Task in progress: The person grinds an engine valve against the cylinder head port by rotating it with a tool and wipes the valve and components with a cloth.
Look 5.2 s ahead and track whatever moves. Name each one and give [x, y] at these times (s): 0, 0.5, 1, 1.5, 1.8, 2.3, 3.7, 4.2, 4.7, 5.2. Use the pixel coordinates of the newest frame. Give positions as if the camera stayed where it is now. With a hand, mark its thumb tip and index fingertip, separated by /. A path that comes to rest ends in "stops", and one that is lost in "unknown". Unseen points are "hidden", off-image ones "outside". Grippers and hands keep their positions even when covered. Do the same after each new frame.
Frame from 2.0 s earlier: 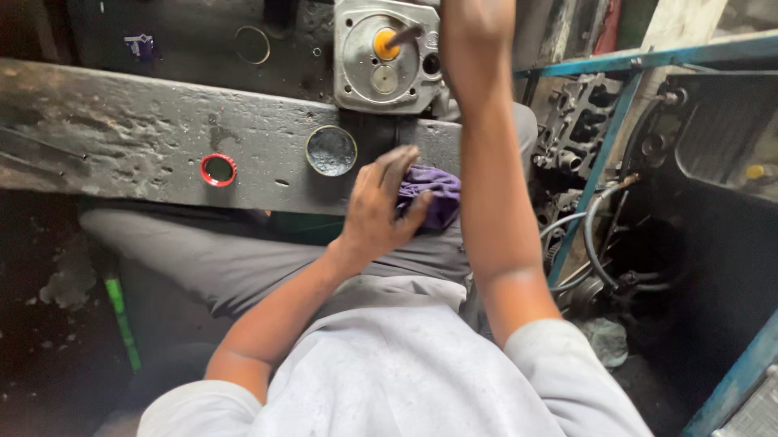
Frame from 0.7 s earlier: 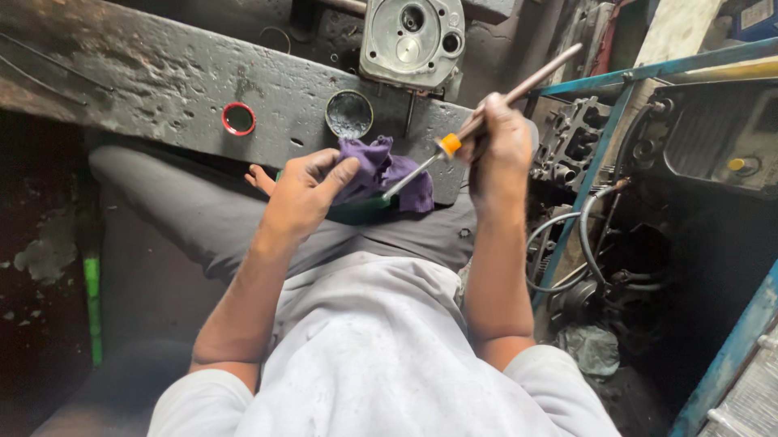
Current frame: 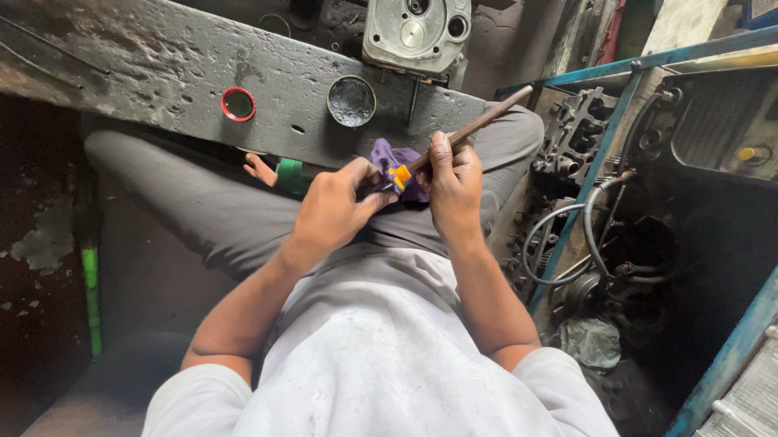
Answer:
wooden lapping stick with orange suction cup: [462, 134] [455, 137] [486, 137] [392, 94] stops
metal engine valve: [387, 186] [385, 185] [394, 190] [345, 170] [348, 167] [328, 146] [398, 203] [408, 205] [405, 198] [410, 204]
purple cloth: [396, 166] [396, 166] [397, 188] [366, 194] [357, 197] [378, 196] [384, 225] [400, 208] [406, 212] [402, 217]
left hand: [390, 195]/[371, 182] [380, 198]/[367, 187] [376, 216]/[369, 214] [331, 203]/[326, 200] [331, 203]/[329, 194] [308, 150]/[316, 146] [380, 181]/[389, 182] [399, 189]/[391, 171] [395, 178]/[395, 170] [411, 194]/[402, 176]
right hand: [442, 137]/[433, 152] [434, 141]/[426, 156] [450, 140]/[446, 148] [389, 122]/[416, 121] [392, 144]/[389, 129] [455, 216]/[435, 208] [404, 217]/[399, 201] [412, 224]/[399, 187] [417, 220]/[442, 191] [413, 227]/[406, 178]

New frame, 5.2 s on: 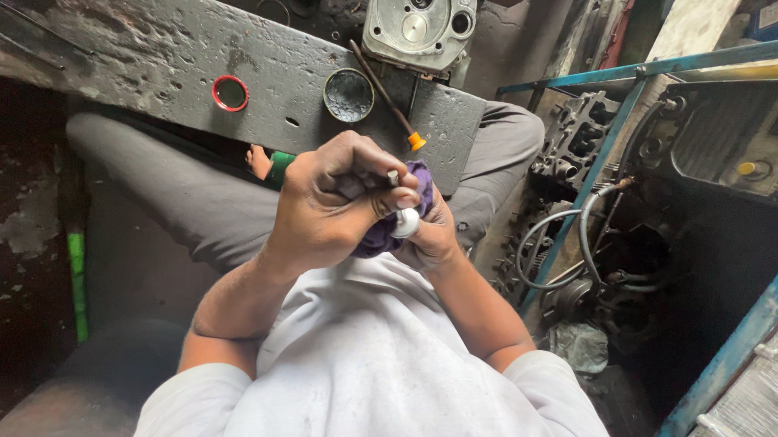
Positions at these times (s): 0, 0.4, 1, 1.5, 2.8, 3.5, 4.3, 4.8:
metal engine valve: [401, 206] [405, 212] [408, 212] [405, 206] [291, 103] stops
purple cloth: [395, 218] [398, 234] [387, 260] [392, 259] [422, 192] [458, 143] [391, 135] [421, 49]
left hand: [402, 196]/[393, 177] [385, 192]/[404, 185] [412, 200]/[410, 181] [387, 194]/[411, 183] [295, 109]/[285, 97] [366, 195]/[370, 180] [334, 64]/[324, 78] [443, 190]/[435, 178]
right hand: [406, 229]/[400, 178] [407, 236]/[401, 185] [393, 233]/[376, 191] [403, 234]/[390, 199] [441, 189]/[443, 176] [540, 169]/[536, 129] [471, 199]/[454, 172] [441, 83]/[421, 56]

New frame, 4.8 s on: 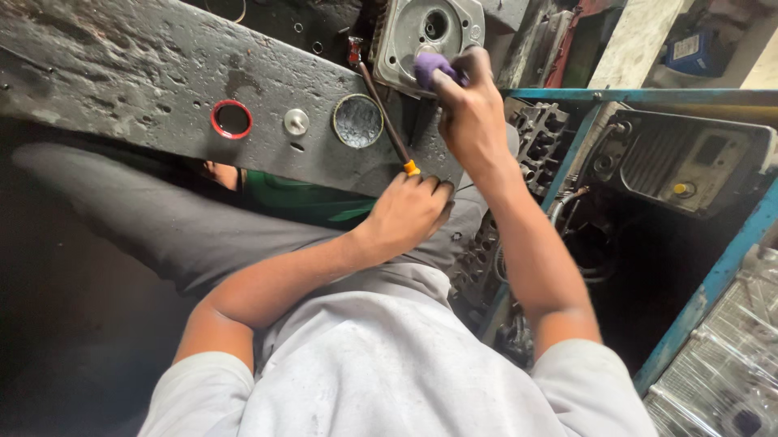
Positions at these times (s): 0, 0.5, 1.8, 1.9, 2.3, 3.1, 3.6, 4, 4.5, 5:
purple cloth: [433, 70] [432, 24] outside outside outside [434, 57] [452, 182] [452, 201] [500, 173] [397, 13]
left hand: [451, 210]/[442, 197] [447, 202]/[437, 193] [443, 192]/[433, 184] [441, 191]/[433, 182] [441, 195]/[435, 186] [443, 188]/[441, 175] [448, 190]/[448, 130] [437, 197]/[447, 177] [481, 164]/[478, 142] [444, 199]/[457, 173]
right hand: [450, 104]/[434, 78] [445, 60]/[436, 31] [432, 61]/[431, 59] [434, 56]/[436, 52] [432, 49]/[431, 47] [416, 27]/[423, 33] [467, 186]/[469, 173] [473, 208]/[479, 169] [518, 175]/[489, 139] [418, 33]/[400, 7]

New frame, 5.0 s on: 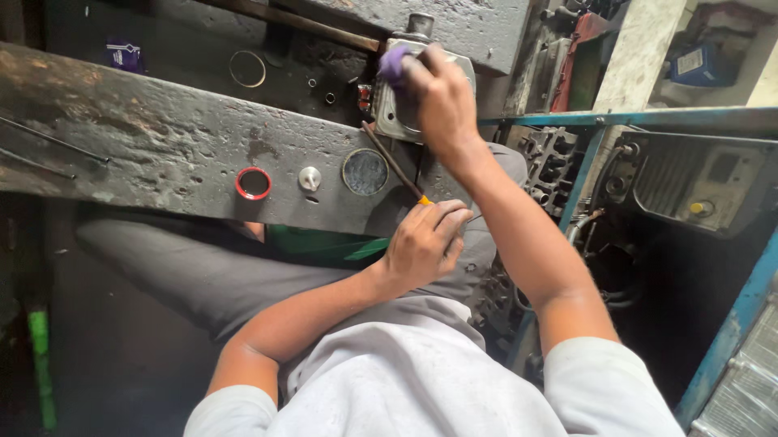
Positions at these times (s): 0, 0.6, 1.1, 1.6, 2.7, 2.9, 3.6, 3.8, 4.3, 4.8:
metal engine valve: [310, 178] [310, 178] [310, 178] [310, 178] [310, 178] [310, 178] [310, 178] [310, 178] [310, 178] [334, 188]
purple cloth: [399, 66] [454, 84] [448, 133] [440, 189] [457, 78] [443, 81] [456, 95] [460, 99] [450, 98] [416, 196]
left hand: [457, 236]/[467, 212] [451, 223]/[459, 197] [447, 214]/[457, 189] [448, 211]/[440, 180] [479, 262]/[491, 238] [465, 237]/[473, 209] [452, 208]/[452, 180] [450, 216]/[448, 190] [316, 190]/[294, 160] [348, 178]/[342, 164]
right hand: [420, 81]/[402, 61] [464, 118]/[460, 111] [439, 106]/[443, 100] [443, 179]/[436, 178] [462, 99]/[455, 84] [463, 114]/[461, 105] [458, 101]/[467, 100] [450, 96]/[455, 94] [438, 77]/[442, 90] [429, 182]/[407, 172]

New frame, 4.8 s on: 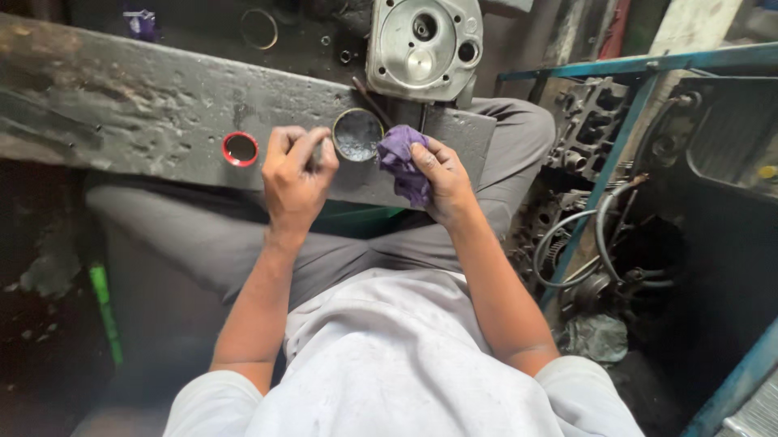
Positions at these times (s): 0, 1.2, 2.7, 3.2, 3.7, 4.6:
metal engine valve: [314, 155] [427, 242] [171, 219] [174, 216] [170, 211] [143, 229]
purple cloth: [406, 164] [437, 231] [443, 156] stops
left hand: [328, 144]/[320, 130] [427, 242]/[416, 231] [161, 224]/[155, 214] [162, 221]/[158, 213] [157, 207]/[151, 200] [144, 225]/[126, 219]
right hand: [419, 147]/[399, 138] [456, 249]/[428, 224] unknown

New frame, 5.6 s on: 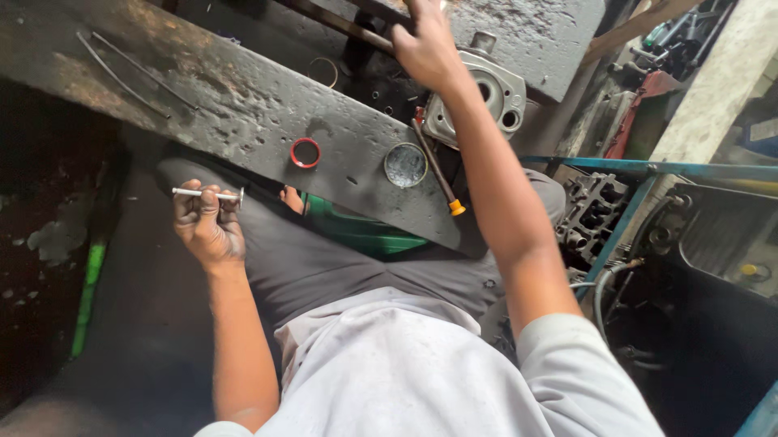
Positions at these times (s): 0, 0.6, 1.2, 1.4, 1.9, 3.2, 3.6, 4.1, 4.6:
metal engine valve: [210, 194] [442, 226] [470, 268] [471, 269] [473, 266] [476, 262] [474, 262] [475, 261] [448, 234]
left hand: [210, 194]/[196, 185] [437, 225]/[436, 201] [473, 271]/[467, 254] [462, 267]/[472, 256] [478, 270]/[469, 250] [476, 265]/[474, 249] [470, 262]/[473, 250] [473, 266]/[474, 248] [454, 236]/[440, 221]

